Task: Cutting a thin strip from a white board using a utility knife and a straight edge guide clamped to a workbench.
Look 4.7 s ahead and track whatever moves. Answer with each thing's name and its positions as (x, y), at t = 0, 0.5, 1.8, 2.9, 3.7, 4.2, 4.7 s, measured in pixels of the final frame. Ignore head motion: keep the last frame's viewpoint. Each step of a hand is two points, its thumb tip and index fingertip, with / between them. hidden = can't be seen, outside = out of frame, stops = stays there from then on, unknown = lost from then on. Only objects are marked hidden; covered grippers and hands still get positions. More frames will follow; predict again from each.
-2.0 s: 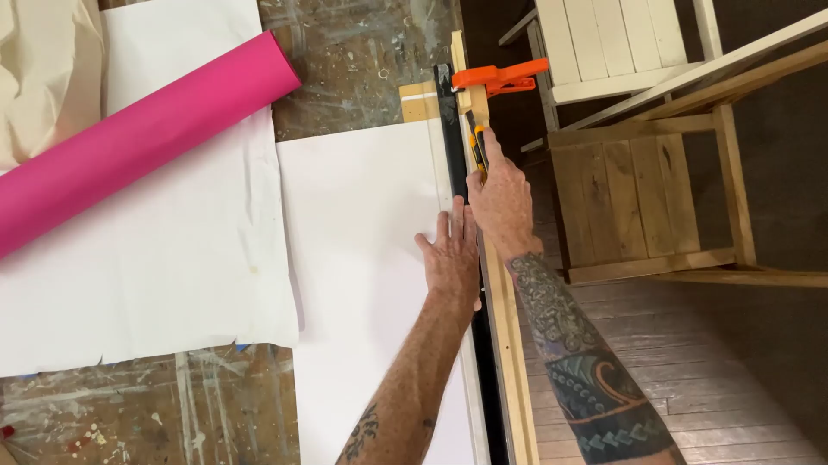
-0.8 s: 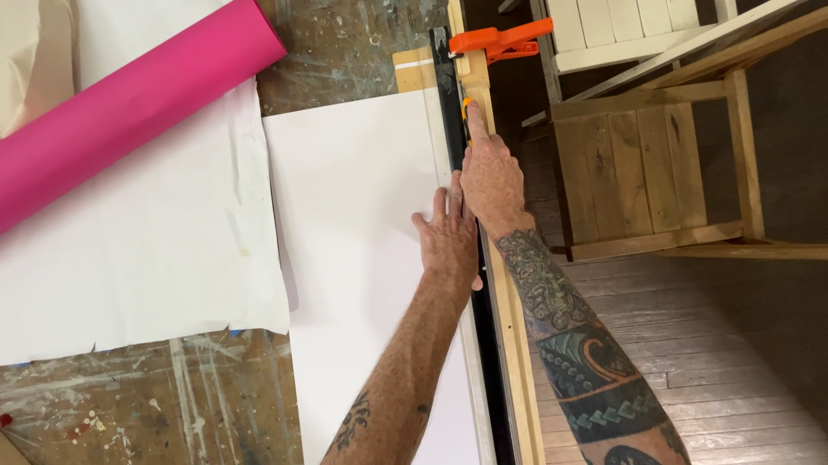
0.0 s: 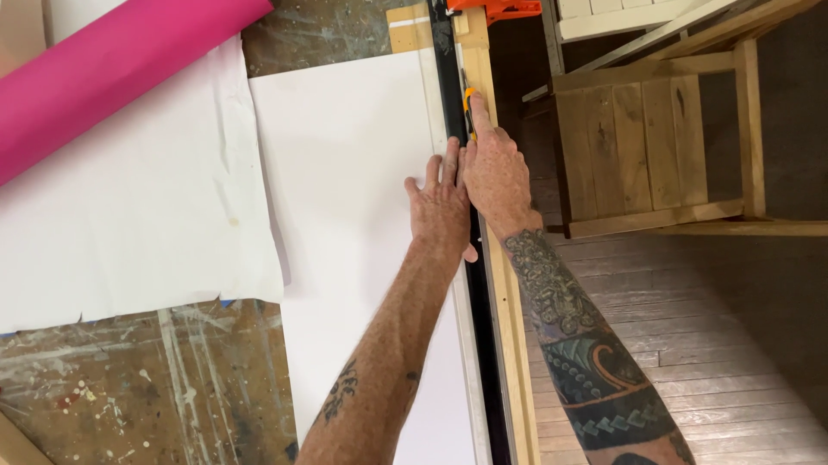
orange and black utility knife: (471, 114) (480, 153) (503, 301) (509, 356) (510, 364) (518, 411) outside
left hand: (455, 236)/(466, 150) (470, 259)/(465, 154) (476, 259)/(466, 150) (493, 330)/(481, 271) (492, 382)/(482, 296) (496, 391)/(483, 299) (498, 383)/(481, 295)
right hand: (472, 147)/(474, 94) (480, 186)/(482, 134) (499, 330)/(509, 285) (506, 381)/(518, 339) (511, 388)/(518, 349) (515, 435)/(525, 398) outside/(532, 457)

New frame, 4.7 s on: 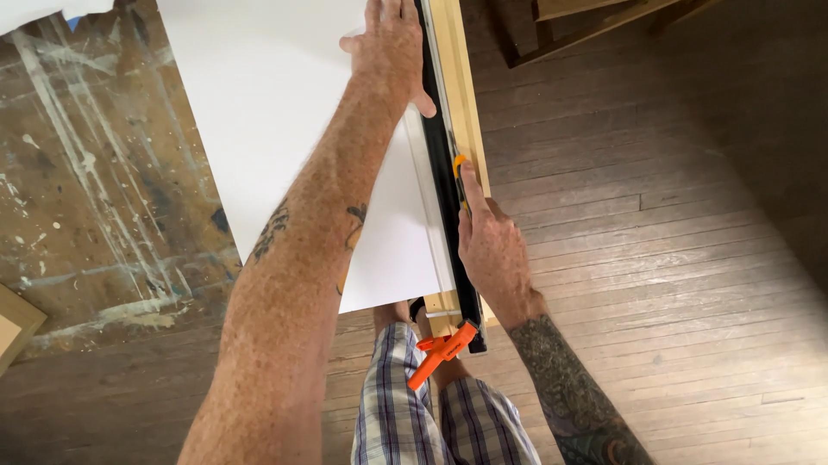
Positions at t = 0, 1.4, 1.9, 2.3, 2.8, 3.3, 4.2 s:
orange and black utility knife: (462, 183) (482, 306) (483, 321) (482, 316) (484, 321) (486, 323) (491, 317)
left hand: (435, 118)/outside (423, 116)/(388, 65) unknown
right hand: (461, 216)/(466, 163) (479, 338)/(487, 296) (480, 350)/(488, 308) (484, 347)/(487, 305) (485, 352)/(490, 310) (488, 356)/(491, 313) (500, 353)/(493, 303)

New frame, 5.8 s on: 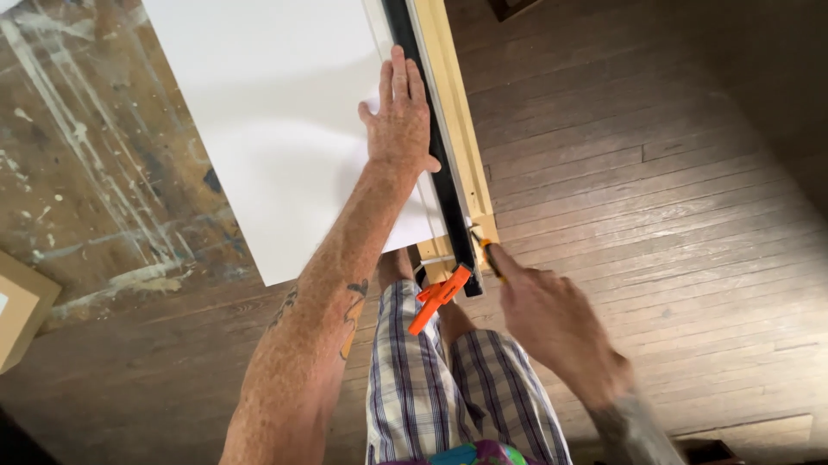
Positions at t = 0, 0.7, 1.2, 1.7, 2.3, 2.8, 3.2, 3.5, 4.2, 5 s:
orange and black utility knife: (493, 257) (485, 120) (500, 143) outside outside outside outside outside outside outside
left hand: (439, 170)/(412, 59) (434, 169)/(410, 61) outside outside outside outside outside outside outside outside
right hand: (511, 282)/(495, 235) (430, 162)/(489, 126) (450, 173)/(506, 144) unknown

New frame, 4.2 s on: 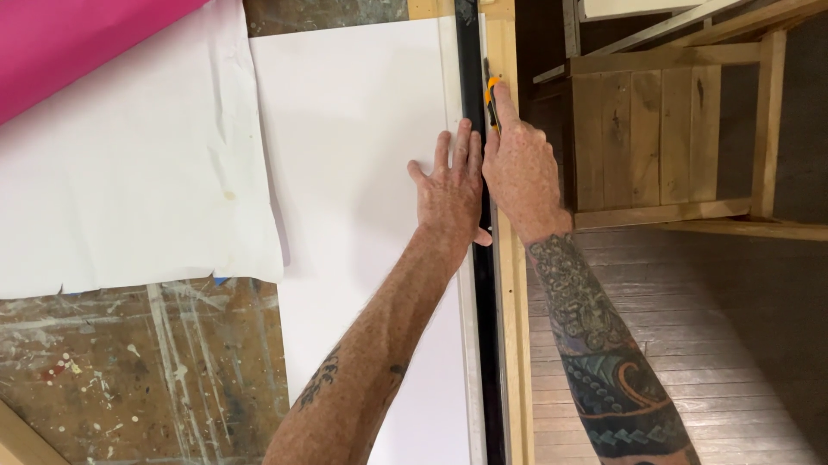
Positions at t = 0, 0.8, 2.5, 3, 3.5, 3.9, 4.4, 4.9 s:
orange and black utility knife: (493, 106) (495, 160) (513, 312) (517, 356) (523, 383) (514, 372) (513, 384) (520, 427)
left hand: (486, 243)/(473, 135) (481, 248)/(476, 138) (494, 241)/(480, 136) (483, 223)/(448, 182) unknown
right hand: (492, 132)/(499, 83) (498, 192)/(501, 141) (509, 338)/(522, 299) (513, 382)/(524, 344) (520, 409)/(524, 371) (510, 402)/(517, 361) (513, 410)/(521, 372) (519, 452)/(529, 417)

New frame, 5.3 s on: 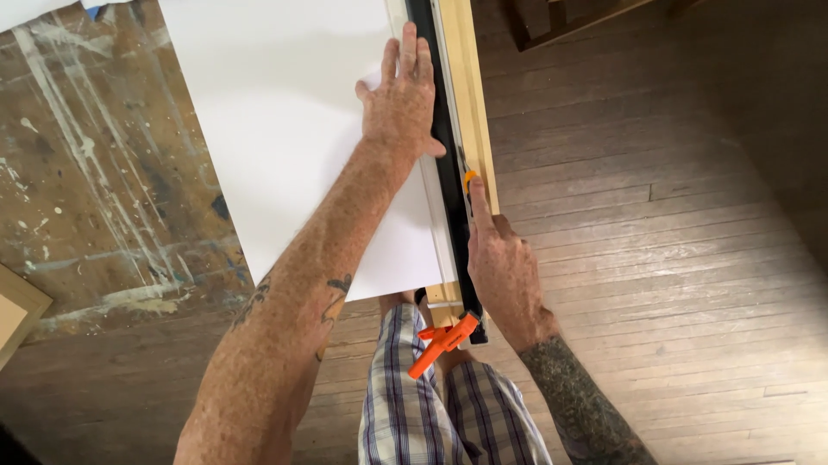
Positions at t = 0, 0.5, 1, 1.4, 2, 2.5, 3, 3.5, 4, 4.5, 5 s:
orange and black utility knife: (471, 198) (481, 265) (489, 308) (491, 314) (504, 297) (496, 138) (463, 12) outside outside outside outside
left hand: (442, 158)/(420, 40) (439, 157)/(417, 41) (438, 156)/(413, 40) (440, 156)/(414, 41) (441, 155)/(420, 39) (435, 157)/(420, 41) (418, 94)/(407, 37) outside outside outside outside
right hand: (476, 228)/(478, 179) (486, 291)/(489, 249) (498, 341)/(492, 297) (502, 351)/(495, 303) (529, 335)/(498, 286) (462, 170)/(501, 141) (417, 56)/(477, 13) (422, 0)/outside outside outside outside

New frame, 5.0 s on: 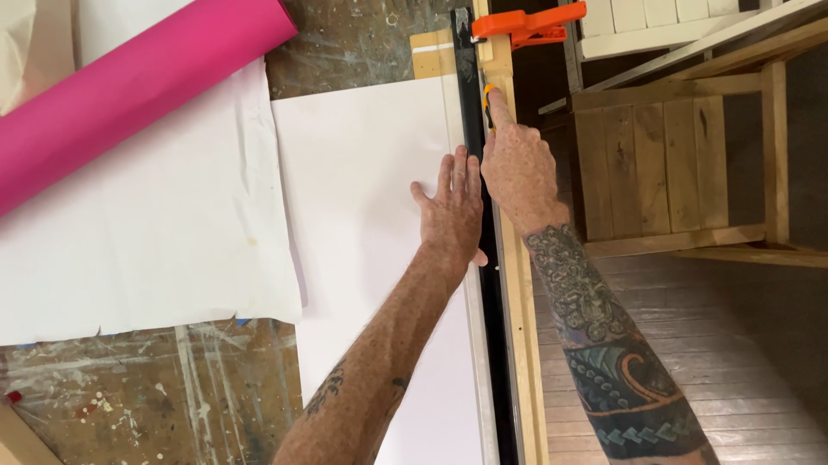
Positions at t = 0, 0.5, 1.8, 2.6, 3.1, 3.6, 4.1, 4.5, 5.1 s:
orange and black utility knife: (490, 110) (496, 156) (524, 403) (534, 464) outside outside outside outside outside
right hand: (492, 138)/(490, 93) (499, 184)/(498, 137) (523, 433)/(532, 391) outside/(532, 453) outside/(533, 457) outside outside outside outside

